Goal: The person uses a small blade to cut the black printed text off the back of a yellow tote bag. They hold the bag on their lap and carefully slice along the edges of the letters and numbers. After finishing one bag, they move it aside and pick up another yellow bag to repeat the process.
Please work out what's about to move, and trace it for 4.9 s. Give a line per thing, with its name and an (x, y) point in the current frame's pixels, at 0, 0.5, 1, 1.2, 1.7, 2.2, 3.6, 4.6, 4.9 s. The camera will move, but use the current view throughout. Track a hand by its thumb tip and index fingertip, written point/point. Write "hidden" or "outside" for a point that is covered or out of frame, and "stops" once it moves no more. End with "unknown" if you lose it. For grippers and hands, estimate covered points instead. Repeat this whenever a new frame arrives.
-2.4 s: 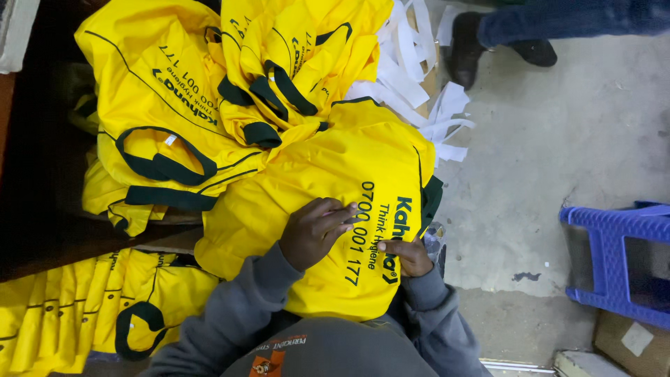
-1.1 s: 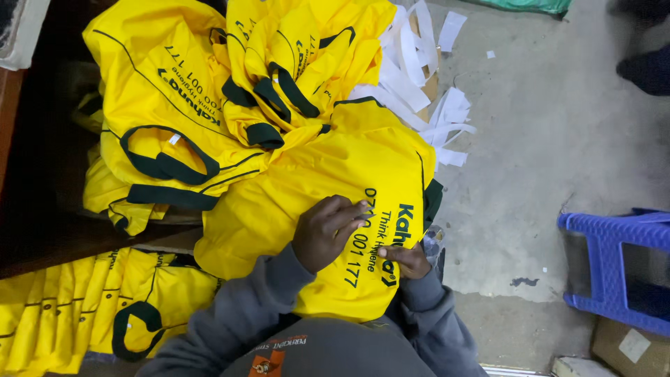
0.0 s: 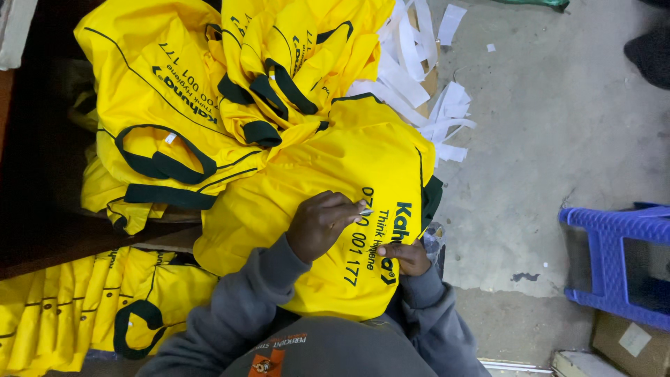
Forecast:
small pink cutter: (362, 213) (359, 208) (367, 213) (356, 204) (363, 194) (366, 194) (371, 217) stops
left hand: (361, 221)/(366, 215) (361, 216)/(365, 208) (371, 231)/(373, 223) (362, 217)/(365, 203) (363, 204)/(367, 190) (365, 203)/(370, 193) (373, 228)/(377, 219) stops
right hand: (377, 252)/(379, 215) (378, 251)/(380, 217) (381, 197)/(382, 175) (396, 201)/(391, 184) (406, 194)/(390, 184) (404, 197)/(390, 189) (401, 213)/(398, 198) stops

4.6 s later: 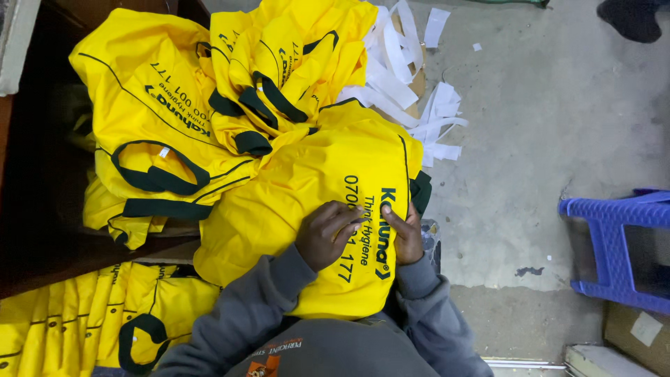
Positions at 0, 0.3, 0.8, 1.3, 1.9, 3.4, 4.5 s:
left hand: (361, 228)/(365, 216) (362, 226)/(365, 218) (365, 223)/(367, 217) (361, 230)/(363, 222) (360, 231)/(363, 223) stops
right hand: (386, 211)/(386, 197) (388, 210)/(386, 196) (388, 208)/(387, 195) (393, 207)/(386, 197) stops

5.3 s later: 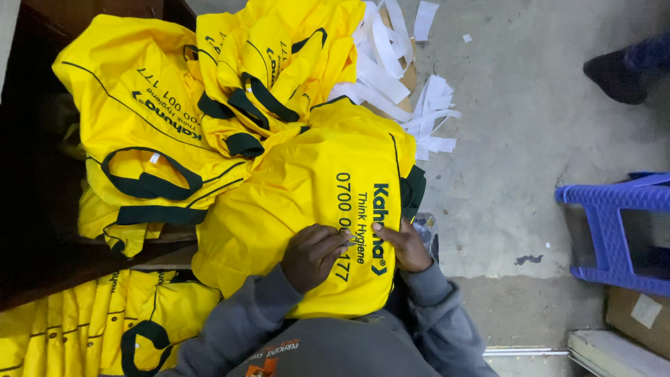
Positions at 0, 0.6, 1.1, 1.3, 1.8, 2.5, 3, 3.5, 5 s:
small pink cutter: (348, 243) (346, 238) (347, 236) (349, 235) (351, 237) (352, 234) (355, 231) (352, 227) (357, 223)
left hand: (348, 252)/(350, 244) (348, 248)/(353, 243) (351, 247)/(354, 239) (350, 247)/(353, 239) (351, 247)/(355, 239) (351, 243)/(355, 233) (356, 240)/(361, 231) (351, 237)/(354, 230) (359, 232)/(361, 224)
right hand: (371, 226)/(363, 217) (370, 228)/(366, 216) (370, 228)/(366, 217) (373, 228)/(370, 216) (373, 225)/(369, 213) (374, 227)/(374, 212) (373, 226)/(372, 212) (373, 226)/(373, 211) (377, 227)/(381, 208)

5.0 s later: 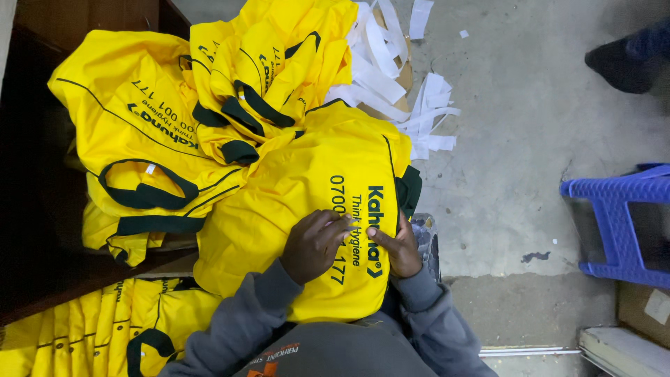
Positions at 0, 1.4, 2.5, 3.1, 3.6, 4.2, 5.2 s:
small pink cutter: (350, 228) (354, 221) (346, 242) (347, 244) (348, 241) (352, 251) (359, 238)
left hand: (351, 237)/(353, 228) (351, 231)/(355, 226) (346, 255)/(349, 242) (349, 252)/(353, 243) (349, 248)/(354, 245) (358, 267)/(360, 250) (354, 252)/(360, 236)
right hand: (369, 231)/(373, 212) (372, 231)/(375, 209) (379, 222)/(372, 211) (378, 223)/(370, 212) (377, 223)/(369, 212) (388, 218)/(374, 209) (385, 222)/(373, 207)

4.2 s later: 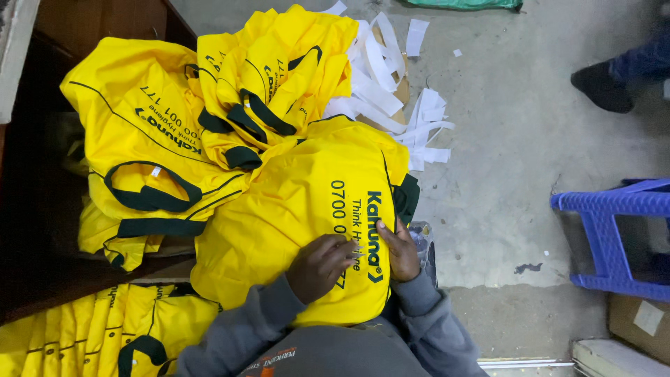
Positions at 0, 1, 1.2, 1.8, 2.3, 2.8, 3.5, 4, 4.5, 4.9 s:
small pink cutter: (354, 253) (360, 241) (360, 239) (357, 231) (339, 219) (359, 210) (362, 207) (360, 215) stops
left hand: (360, 269)/(361, 253) (355, 255)/(361, 240) (366, 275)/(375, 254) (360, 227)/(371, 221) (339, 225)/(337, 195) (366, 220)/(360, 202) (369, 215)/(366, 202) (364, 226)/(365, 213) (368, 224)/(368, 213) (368, 224)/(371, 215)
right hand: (388, 222)/(374, 214) (385, 226)/(373, 212) (380, 230)/(376, 216) (402, 206)/(375, 200) (384, 210)/(374, 198) (381, 212)/(378, 197) (382, 212)/(378, 201) (395, 202)/(379, 197) stops

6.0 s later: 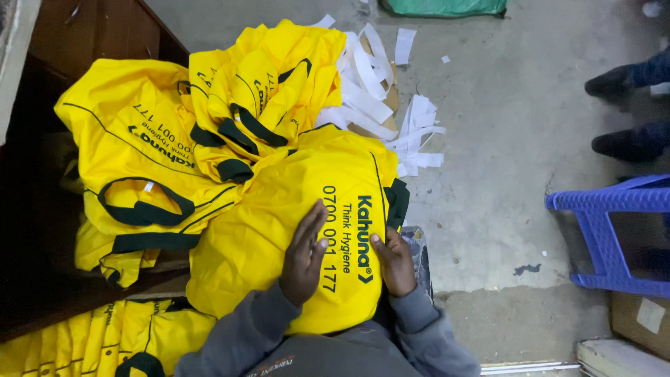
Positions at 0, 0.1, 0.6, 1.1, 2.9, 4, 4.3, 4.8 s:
yellow printed shirt: (297, 232) (299, 227) (299, 231) (300, 232) (327, 249) (311, 227) stops
small pink cutter: (319, 239) (316, 233) (301, 206) hidden (279, 217) (291, 185) stops
bunch of yellow shirts: (199, 143) (199, 143) (199, 143) (199, 143) (199, 143) (192, 132) (186, 137) (159, 169)
left hand: (328, 247)/(335, 222) (344, 283)/(360, 268) (304, 214)/(312, 188) (303, 258)/(300, 237) (285, 227)/(284, 202) (255, 131)/(213, 113) (202, 154)/(205, 138) (94, 261)/(84, 268)
right hand: (373, 238)/(364, 228) (374, 237)/(364, 229) (373, 235)/(362, 231) (366, 244)/(356, 228) (381, 273)/(397, 265) (309, 169)/(292, 171) (310, 169)/(293, 176) (305, 169)/(290, 177)

